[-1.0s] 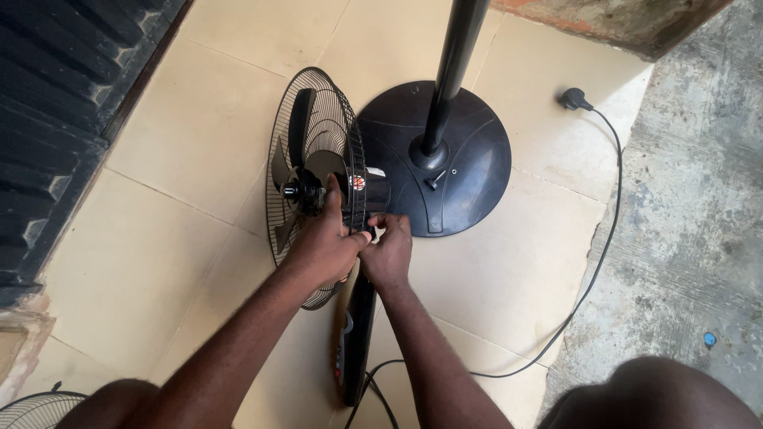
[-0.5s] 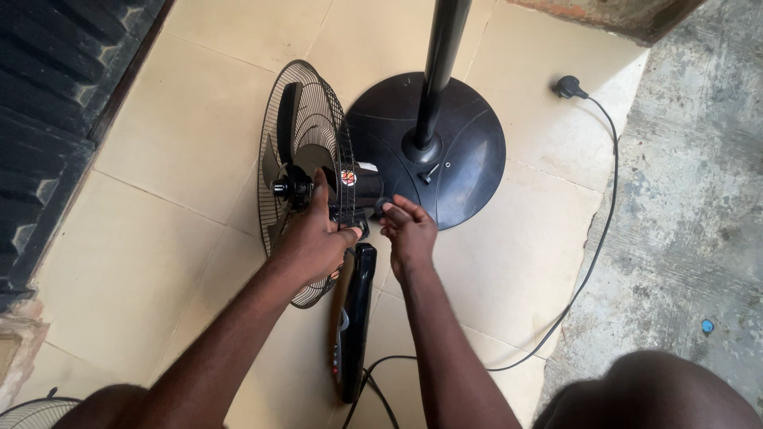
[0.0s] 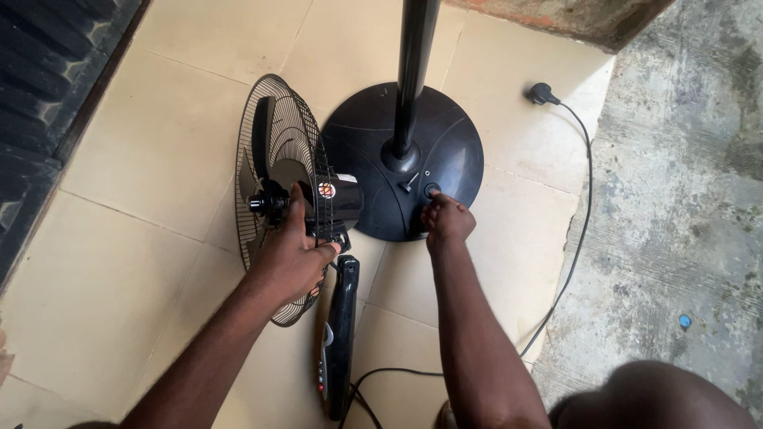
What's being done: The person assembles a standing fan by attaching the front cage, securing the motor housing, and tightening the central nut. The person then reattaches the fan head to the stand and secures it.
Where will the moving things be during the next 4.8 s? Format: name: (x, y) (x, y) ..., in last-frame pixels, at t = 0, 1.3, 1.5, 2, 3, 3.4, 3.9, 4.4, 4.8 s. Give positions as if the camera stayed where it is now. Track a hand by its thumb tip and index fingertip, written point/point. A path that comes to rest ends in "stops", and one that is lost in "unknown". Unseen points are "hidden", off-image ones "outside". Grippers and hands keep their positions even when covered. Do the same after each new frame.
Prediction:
black fan head with rear wire cage: (300, 203) (305, 200) (292, 198) (193, 242) (171, 273) (173, 288) (194, 286) (188, 288) (174, 284)
black central blade nut: (256, 204) (256, 204) (256, 204) (256, 204) (256, 204) (256, 204) (135, 328) (144, 320) (134, 312)
left hand: (335, 244)/(287, 186) (334, 248)/(306, 171) (320, 249)/(291, 175) (224, 275)/(176, 215) (283, 274)/(217, 232) (257, 308)/(249, 300) (199, 305)/(188, 312) (175, 296)/(218, 315) (182, 293)/(189, 305)
right hand: (435, 193)/(438, 196) (348, 229)/(334, 236) (329, 229)/(320, 244) (241, 262)/(244, 284) (295, 231)/(293, 226) (236, 250)/(246, 229) (261, 237)/(265, 229) (227, 244)/(243, 244) (197, 243)/(216, 228)

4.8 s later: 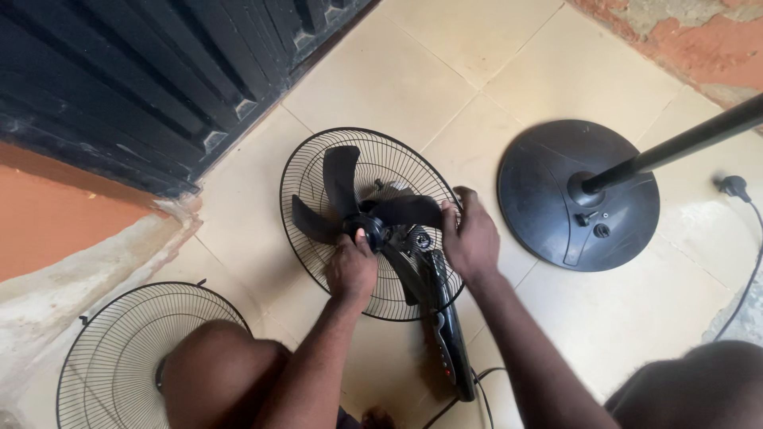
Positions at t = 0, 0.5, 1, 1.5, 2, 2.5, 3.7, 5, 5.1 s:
black fan head with rear wire cage: (376, 225) (385, 227) (372, 223) (378, 224) (374, 220) (380, 225) (387, 228) stops
black central blade nut: (361, 234) (370, 238) (359, 233) (364, 236) (358, 230) (367, 241) (371, 245) stops
left hand: (362, 234)/(351, 246) (366, 232)/(361, 252) (356, 229)/(362, 258) (366, 235)/(356, 252) (367, 254)/(359, 238) (375, 242)/(365, 236) (371, 242)/(369, 252) (385, 253)/(375, 254) (394, 261)/(388, 258)
right hand: (444, 204)/(453, 198) (404, 222)/(404, 218) (390, 218)/(393, 214) (395, 220)/(397, 214) (393, 216)/(389, 208) (397, 220)/(399, 212) (416, 232)/(427, 223) (447, 235)/(443, 227) (446, 234)/(443, 227)

